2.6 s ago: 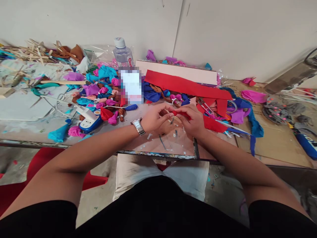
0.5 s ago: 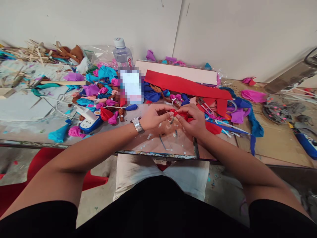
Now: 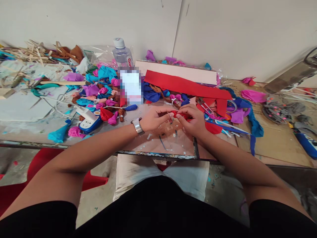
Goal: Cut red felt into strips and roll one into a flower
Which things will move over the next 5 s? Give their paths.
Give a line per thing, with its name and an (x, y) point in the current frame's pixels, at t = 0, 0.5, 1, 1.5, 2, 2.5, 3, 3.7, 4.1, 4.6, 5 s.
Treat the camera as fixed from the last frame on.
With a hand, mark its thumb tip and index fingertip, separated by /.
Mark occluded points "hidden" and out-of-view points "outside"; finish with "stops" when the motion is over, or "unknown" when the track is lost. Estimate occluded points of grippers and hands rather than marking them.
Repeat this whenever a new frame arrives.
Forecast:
left hand: (176, 116)/(178, 113) (176, 115)/(180, 117) (176, 118)/(174, 107) (174, 114)/(175, 109) (175, 117)/(175, 111) (175, 118)/(173, 111) (175, 119)/(176, 112) (174, 117)/(175, 107) (174, 115)/(175, 109) stops
right hand: (177, 115)/(178, 115) (175, 117)/(174, 110) (175, 116)/(173, 110) (175, 115)/(176, 112) (176, 115)/(177, 115) (176, 115)/(177, 113) (175, 116)/(176, 112) (177, 115)/(174, 110) (177, 115)/(175, 112) (173, 119)/(172, 113) (172, 119)/(175, 112)

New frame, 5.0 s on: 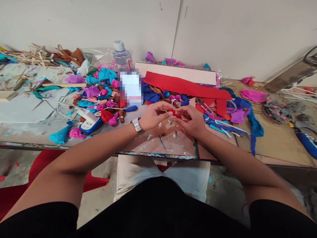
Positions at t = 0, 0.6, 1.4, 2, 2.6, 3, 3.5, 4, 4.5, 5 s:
right hand: (172, 120)/(175, 113) (177, 115)/(177, 115) (175, 117)/(176, 118) stops

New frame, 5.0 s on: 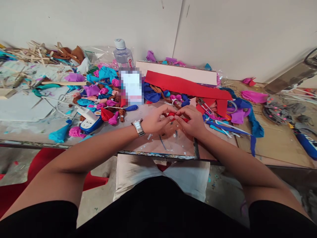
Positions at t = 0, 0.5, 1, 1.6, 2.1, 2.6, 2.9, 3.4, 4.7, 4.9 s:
left hand: (174, 118)/(176, 114) (173, 116)/(176, 107) (173, 119)/(179, 103) (175, 117)/(176, 108) (173, 112)/(173, 109) (173, 112)/(174, 109) (173, 112)/(174, 109) (174, 113)/(174, 110) stops
right hand: (174, 117)/(177, 117) (175, 117)/(175, 116) (174, 119)/(171, 112) (173, 118)/(176, 114) (175, 117)/(177, 114) (176, 116)/(177, 116) (176, 115)/(177, 116) (176, 116)/(177, 116) stops

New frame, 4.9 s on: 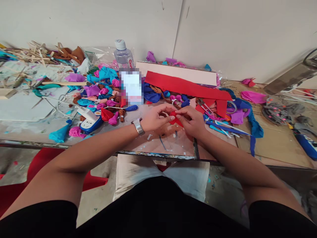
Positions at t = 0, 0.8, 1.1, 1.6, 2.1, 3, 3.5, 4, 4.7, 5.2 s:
right hand: (176, 116)/(175, 114) (174, 118)/(175, 114) (174, 117)/(175, 116) (174, 119)/(175, 119) (173, 119)/(176, 119) (172, 122)/(172, 116) (172, 121)/(172, 112) (172, 120)/(173, 113) (176, 117)/(178, 117) (175, 118)/(178, 117)

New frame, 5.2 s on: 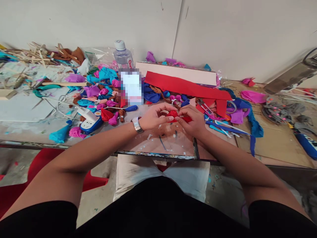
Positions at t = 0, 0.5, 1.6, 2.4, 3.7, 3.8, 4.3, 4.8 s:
left hand: (174, 119)/(175, 111) (174, 120)/(175, 110) (174, 113)/(168, 113) (173, 113)/(175, 108) (174, 115)/(177, 112) (174, 115)/(177, 111) (174, 115)/(174, 109) (175, 117)/(175, 111)
right hand: (175, 118)/(178, 117) (174, 120)/(171, 112) (177, 116)/(177, 109) (174, 119)/(175, 111) (176, 117)/(177, 118) stops

